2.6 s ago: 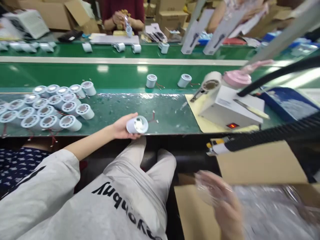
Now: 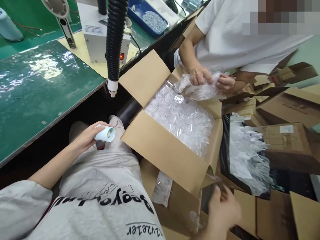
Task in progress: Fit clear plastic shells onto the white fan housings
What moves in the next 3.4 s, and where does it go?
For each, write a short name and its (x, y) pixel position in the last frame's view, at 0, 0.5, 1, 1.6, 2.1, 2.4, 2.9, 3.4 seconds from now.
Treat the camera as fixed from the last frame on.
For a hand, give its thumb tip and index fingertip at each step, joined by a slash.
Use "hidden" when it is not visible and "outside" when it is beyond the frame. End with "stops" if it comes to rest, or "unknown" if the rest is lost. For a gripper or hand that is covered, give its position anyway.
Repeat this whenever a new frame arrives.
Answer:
white fan housing: (105, 134) (88, 139) (82, 141) (89, 142) (92, 144) (91, 147) (92, 149) (93, 150)
clear plastic shell: hidden (157, 117) (157, 117) (100, 140) (98, 142) (97, 145) (98, 147) (100, 147)
left hand: (109, 127)/(109, 128) (90, 128)/(94, 132) (87, 126)/(93, 130) (101, 149)/(99, 130) (97, 151)/(100, 129) (96, 161)/(100, 132) (97, 164)/(101, 136) (96, 164)/(102, 137)
right hand: (217, 184)/(222, 185) (154, 115)/(157, 116) (156, 112)/(154, 115) (102, 144)/(107, 145) (104, 151)/(101, 141) (105, 152)/(103, 139) (103, 145)/(104, 137) (102, 134)/(106, 140)

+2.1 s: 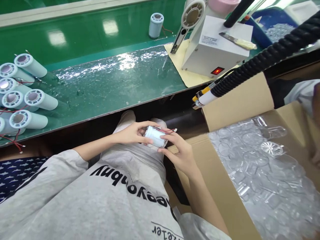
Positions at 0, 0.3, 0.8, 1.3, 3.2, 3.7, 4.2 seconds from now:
white fan housing: (155, 137) (156, 140) (157, 142) (157, 143) (117, 36) (143, 24) (143, 24)
clear plastic shell: (160, 138) (161, 141) (162, 144) (163, 145) (118, 38) (143, 25) (143, 25)
left hand: (154, 144)/(161, 126) (151, 153)/(165, 131) (150, 156)/(166, 135) (150, 155)/(166, 136) (137, 25)/(115, 25) (42, 54)/(29, 49) (115, 85)/(122, 101)
right hand: (157, 148)/(159, 138) (161, 150)/(164, 138) (167, 145)/(165, 137) (172, 134)/(161, 139) unknown

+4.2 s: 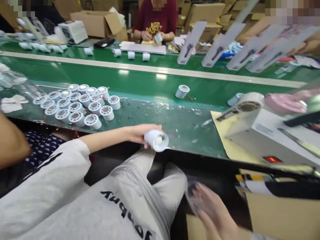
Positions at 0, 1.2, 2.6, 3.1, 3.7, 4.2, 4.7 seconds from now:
white fan housing: (157, 139) (180, 186) (182, 187) (171, 180) (173, 185) (174, 178) (179, 183)
clear plastic shell: (195, 197) (185, 191) hidden hidden hidden hidden hidden
clear plastic shell: hidden hidden hidden hidden outside (183, 191) (184, 187)
left hand: (165, 126)/(163, 138) (173, 198)/(195, 182) (193, 182)/(184, 182) (179, 174)/(175, 178) (185, 178)/(178, 182) (178, 192)/(182, 178) (174, 196)/(191, 179)
right hand: (196, 200)/(193, 183) (181, 202)/(187, 188) unknown

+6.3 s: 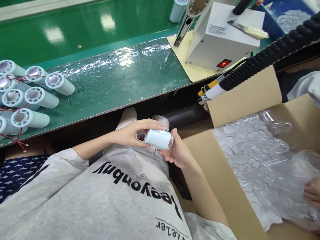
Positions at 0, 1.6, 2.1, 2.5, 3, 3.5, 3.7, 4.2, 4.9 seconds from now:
white fan housing: (158, 139) outside (116, 15) stops
white fan housing: (60, 83) (60, 83) (60, 83) (68, 82) (135, 133) (147, 132) (147, 129) (148, 135) (183, 112)
clear plastic shell: (165, 140) (126, 20) (146, 22) stops
clear plastic shell: hidden hidden hidden hidden (156, 119) (156, 133) (154, 130) (156, 137) (184, 116)
left hand: (152, 150)/(166, 132) (149, 10)/(124, 4) (84, 52)/(73, 53) (81, 89)/(68, 78) (148, 125)/(145, 129) (148, 144)/(158, 125) (148, 140)/(157, 119) (146, 149)/(161, 125) (182, 117)/(186, 104)
right hand: (173, 126)/(154, 139) (231, 134)/(230, 132) unknown

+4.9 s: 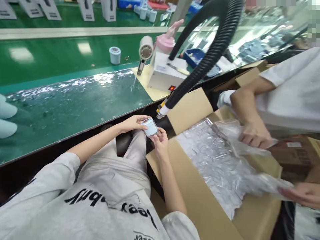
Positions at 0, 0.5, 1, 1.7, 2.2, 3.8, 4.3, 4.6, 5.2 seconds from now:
white fan housing: (150, 127) (147, 126) (140, 146) (136, 150) (137, 151) (89, 57) (97, 60) stops
white fan housing: outside outside outside outside outside outside outside (24, 105) (113, 147)
clear plastic shell: (152, 130) (151, 129) (146, 147) (142, 151) (142, 152) (89, 59) (96, 62) stops
left hand: (149, 131)/(153, 120) (145, 134)/(149, 119) (134, 158)/(149, 138) (131, 163)/(145, 142) (132, 163)/(143, 143) (104, 65)/(84, 50) (23, 107)/outside (34, 113)/(12, 99) (122, 143)/(123, 143)
right hand: (154, 134)/(156, 129) (151, 135)/(154, 127) (147, 153)/(147, 141) (149, 142)/(141, 146) (148, 141)/(133, 158) unknown

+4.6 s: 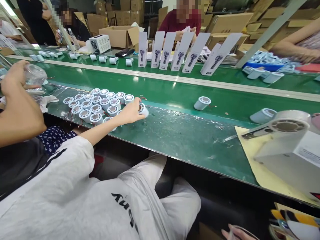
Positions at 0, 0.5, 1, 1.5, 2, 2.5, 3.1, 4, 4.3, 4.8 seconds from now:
white fan housing: (142, 110) (178, 188) (189, 196) (194, 199) (196, 205) (195, 208) (196, 208) (246, 216) (234, 212) (227, 220)
clear plastic shell: hidden (201, 195) (199, 209) (199, 205) (203, 214) (201, 217) (203, 216) (248, 225) (241, 226) outside
left hand: (144, 117)/(141, 104) (190, 195)/(189, 194) (183, 211)/(196, 195) (189, 207)/(205, 192) (184, 216)/(212, 205) (183, 217)/(209, 208) (185, 216)/(209, 205) (235, 218)/(256, 214) (224, 215)/(243, 207) (215, 224)/(247, 233)

